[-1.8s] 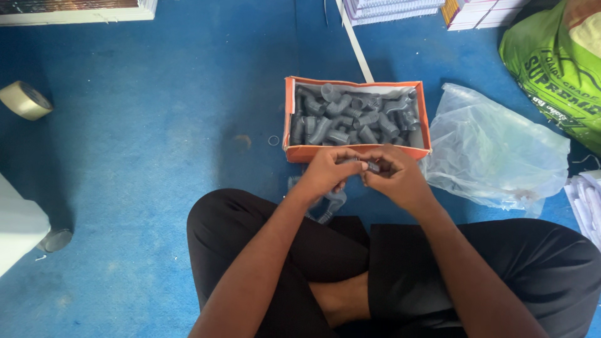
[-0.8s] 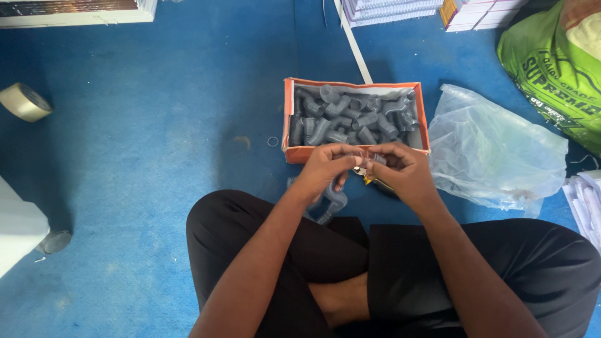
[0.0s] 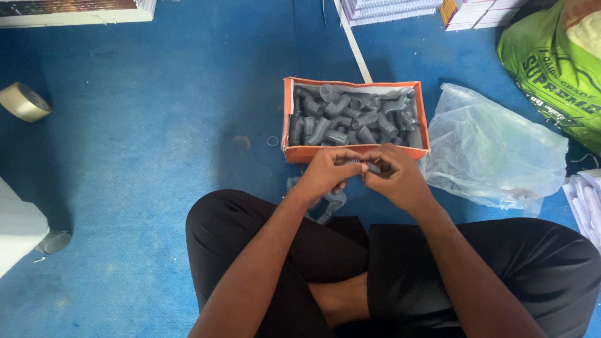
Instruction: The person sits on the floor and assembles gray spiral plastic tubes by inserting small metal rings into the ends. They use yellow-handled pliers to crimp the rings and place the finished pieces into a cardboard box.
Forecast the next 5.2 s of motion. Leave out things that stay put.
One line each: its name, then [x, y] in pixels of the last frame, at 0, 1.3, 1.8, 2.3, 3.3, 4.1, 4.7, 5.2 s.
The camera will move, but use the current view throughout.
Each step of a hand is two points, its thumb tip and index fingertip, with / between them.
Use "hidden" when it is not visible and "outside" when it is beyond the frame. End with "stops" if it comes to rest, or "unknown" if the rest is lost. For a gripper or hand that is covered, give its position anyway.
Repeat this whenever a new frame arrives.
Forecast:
short gray spiral tube piece: [374, 168] [369, 167] [374, 167] [382, 158] [374, 166] [383, 159] [373, 163] [378, 168]
left hand: [365, 167]/[365, 162] [360, 165]/[361, 162] [363, 166]/[365, 160] [357, 157]/[360, 152] [360, 166]/[363, 159] [354, 155]/[360, 151] [359, 160]/[362, 155] [364, 167]/[365, 158]
right hand: [365, 177]/[364, 160] [359, 178]/[356, 154] [364, 174]/[361, 160] [373, 163]/[371, 151] [362, 174]/[359, 156] [371, 163]/[369, 152] [364, 173]/[361, 152] [364, 173]/[362, 156]

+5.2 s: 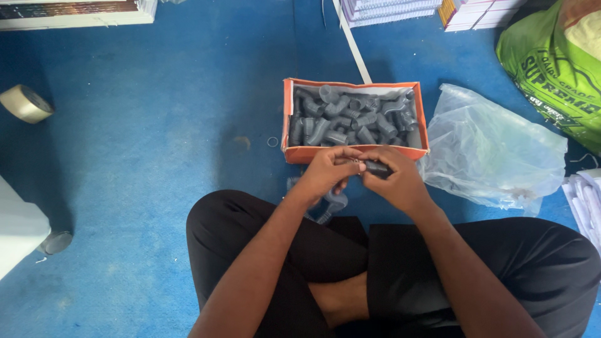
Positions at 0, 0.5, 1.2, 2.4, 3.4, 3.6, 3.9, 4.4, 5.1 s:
short gray spiral tube piece: [377, 168] [382, 163] [377, 165] [387, 160] [378, 167] [379, 166] [384, 161] [381, 163] [376, 171]
left hand: [364, 167]/[365, 159] [357, 161]/[363, 154] [359, 162]/[363, 152] [355, 158]/[360, 153] [363, 167]/[364, 164] [364, 168]/[365, 163] [360, 164]/[362, 155] [357, 163]/[361, 159] [361, 168]/[362, 163]
right hand: [364, 174]/[362, 157] [366, 167]/[368, 153] [365, 174]/[362, 151] [372, 163]/[372, 151] [363, 177]/[362, 159] [365, 175]/[364, 157] [367, 167]/[370, 153] [366, 171]/[366, 155] [362, 177]/[360, 160]

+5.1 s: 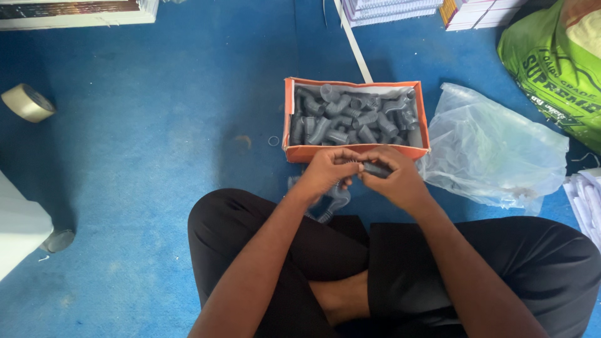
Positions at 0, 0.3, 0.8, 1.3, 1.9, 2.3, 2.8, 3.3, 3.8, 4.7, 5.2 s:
short gray spiral tube piece: [377, 170] [379, 166] [383, 163] [379, 167] [378, 170] [384, 166] [383, 163] [376, 170] [377, 172] [387, 163] [381, 167]
right hand: [363, 176]/[361, 160] [365, 175]/[363, 159] [368, 167]/[369, 152] [365, 175]/[364, 156] [366, 178]/[362, 159] [367, 170]/[369, 155] [370, 170]/[371, 153] [364, 180]/[361, 154] [364, 178]/[360, 160] [373, 165]/[373, 151] [367, 175]/[365, 156]

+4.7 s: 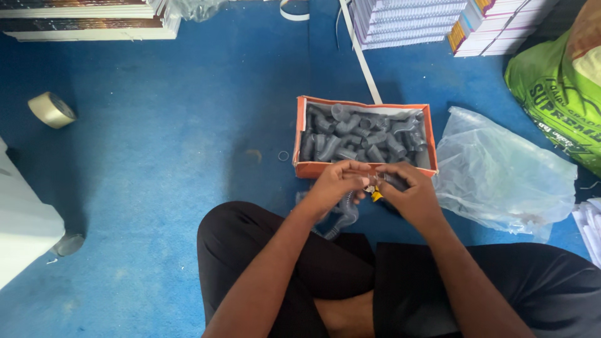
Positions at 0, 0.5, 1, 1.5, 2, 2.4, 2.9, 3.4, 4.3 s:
long gray spiral tube: [347, 205] [346, 205] [346, 208] [347, 208] [344, 203] [343, 197] [343, 195] [342, 192] [337, 185]
short gray spiral tube piece: [393, 182] [388, 186] [383, 190] [390, 183] [375, 174] [373, 165] [373, 157] [371, 146] [362, 141]
left hand: [366, 181]/[369, 168] [367, 182]/[369, 170] [367, 185]/[368, 173] [372, 182]/[373, 177] [363, 174]/[364, 172] [358, 167]/[360, 166] [358, 165]/[361, 163] [354, 161]/[357, 160] [344, 152]/[349, 152]
right hand: [379, 183]/[380, 170] [374, 193]/[372, 174] [369, 198]/[366, 177] [377, 186]/[375, 173] [384, 173]/[386, 169] [380, 222]/[390, 204] [388, 210]/[389, 202] [379, 205]/[390, 200] [377, 191]/[365, 196]

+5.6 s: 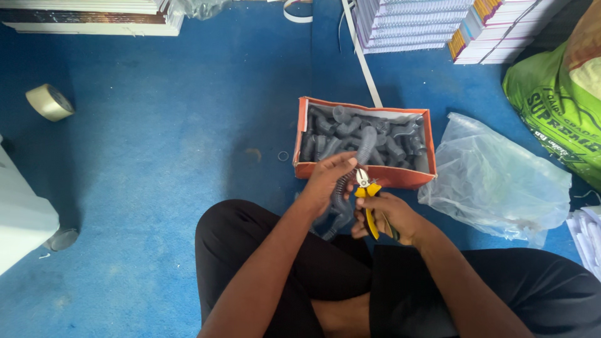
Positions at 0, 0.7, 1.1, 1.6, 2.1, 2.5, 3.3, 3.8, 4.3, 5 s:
long gray spiral tube: [339, 192] [341, 192] [339, 190] [336, 188] [340, 193] [344, 200] [345, 199] [347, 200] [346, 209] [346, 209]
short gray spiral tube piece: [367, 143] [367, 140] [361, 138] [355, 138] [373, 150] [380, 169] [384, 166] [400, 151] hidden hidden
left hand: [353, 160]/[362, 154] [354, 158]/[365, 162] [349, 153]/[360, 155] [343, 152]/[350, 149] [354, 162]/[361, 163] [365, 171]/[372, 171] [356, 162]/[363, 162] [361, 168]/[362, 157] [371, 180]/[362, 157] [369, 185]/[367, 172]
right hand: [359, 200]/[353, 205] [356, 196]/[359, 206] [353, 197]/[352, 199] [377, 211]/[382, 183] [375, 184]/[395, 147] [384, 173]/[384, 153] [381, 177]/[389, 159] [398, 159]/[409, 130] [370, 178]/[368, 174] [378, 176]/[371, 175]

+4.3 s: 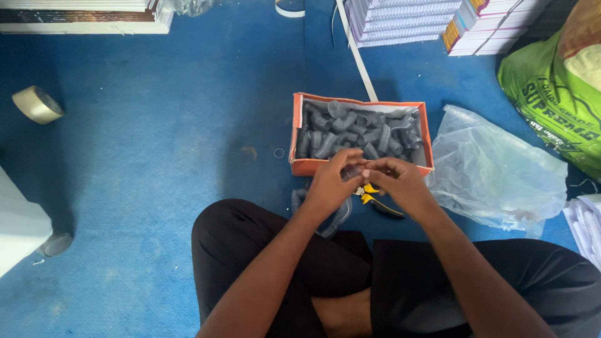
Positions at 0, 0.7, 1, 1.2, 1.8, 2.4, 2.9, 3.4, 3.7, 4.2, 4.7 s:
left hand: [368, 175]/[359, 152] [366, 180]/[364, 167] [366, 186]/[367, 177] [364, 176]/[367, 176] [357, 168]/[362, 167] [359, 171]/[362, 173] [366, 178]/[367, 179] [358, 170]/[363, 168] [357, 168]/[361, 163] [361, 173]/[364, 168] [364, 177]/[366, 171]
right hand: [367, 173]/[365, 169] [375, 171]/[368, 170] [371, 175]/[368, 174] [371, 176]/[368, 176] [385, 164]/[380, 165] [365, 180]/[369, 162] [365, 184]/[365, 169] [374, 177]/[373, 163] [372, 178]/[374, 160] [365, 186]/[364, 161] [364, 185]/[361, 165]

